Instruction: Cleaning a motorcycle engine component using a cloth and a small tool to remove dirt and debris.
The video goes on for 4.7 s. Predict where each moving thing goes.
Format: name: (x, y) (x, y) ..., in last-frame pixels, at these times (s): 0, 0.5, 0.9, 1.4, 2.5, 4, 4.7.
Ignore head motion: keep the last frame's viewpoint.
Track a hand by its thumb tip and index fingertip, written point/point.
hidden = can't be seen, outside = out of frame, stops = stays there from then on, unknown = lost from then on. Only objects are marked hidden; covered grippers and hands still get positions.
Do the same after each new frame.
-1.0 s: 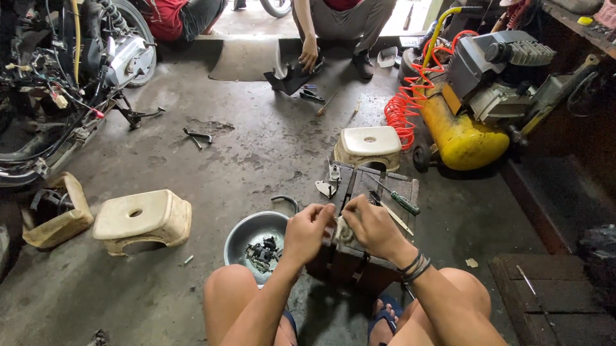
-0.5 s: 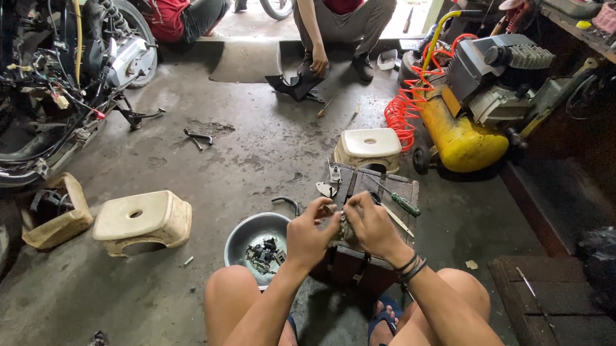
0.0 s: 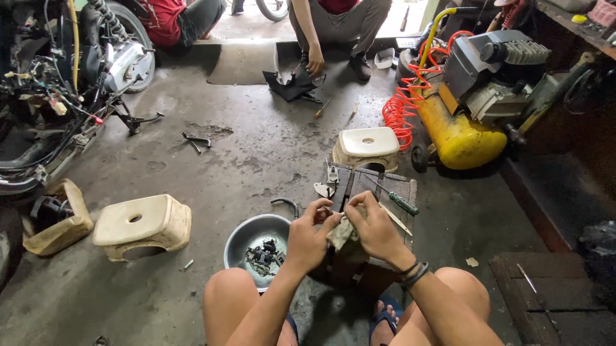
dirty grey cloth rag: (345, 237) (343, 238) (352, 248) (352, 250) (351, 243) (352, 250) (353, 240)

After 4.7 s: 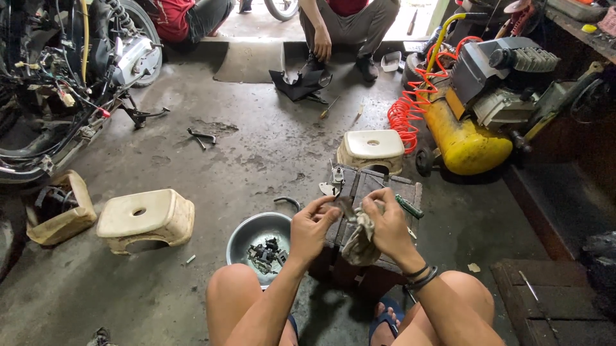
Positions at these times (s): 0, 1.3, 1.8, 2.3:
left hand: (342, 211)/(335, 199) (353, 232)/(343, 193) (350, 227)/(340, 196) (346, 229)/(344, 198)
right hand: (361, 200)/(363, 201) (359, 203)/(359, 204) (352, 207)/(356, 212) (354, 208)/(358, 213)

